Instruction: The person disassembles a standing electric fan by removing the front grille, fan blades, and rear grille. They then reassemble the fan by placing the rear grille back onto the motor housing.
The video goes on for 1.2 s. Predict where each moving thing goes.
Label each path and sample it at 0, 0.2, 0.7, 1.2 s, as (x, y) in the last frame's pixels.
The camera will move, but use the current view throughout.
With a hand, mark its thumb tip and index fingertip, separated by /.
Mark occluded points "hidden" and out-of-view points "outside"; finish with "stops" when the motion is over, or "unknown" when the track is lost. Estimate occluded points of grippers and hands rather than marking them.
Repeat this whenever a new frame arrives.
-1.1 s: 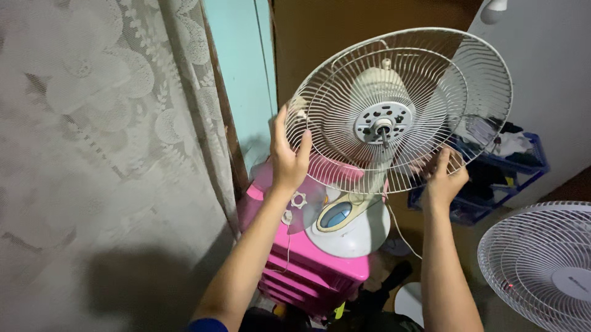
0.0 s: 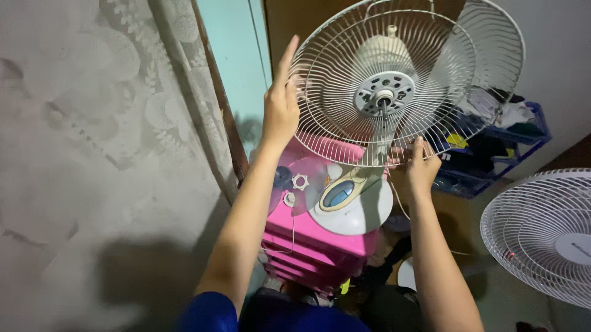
left hand: (292, 80)/(290, 44) (290, 76)/(286, 41) (350, 147)/(355, 121) (369, 144)/(373, 110)
right hand: (418, 140)/(407, 142) (418, 139)/(407, 141) (427, 138)/(447, 138) (429, 78)/(505, 44)

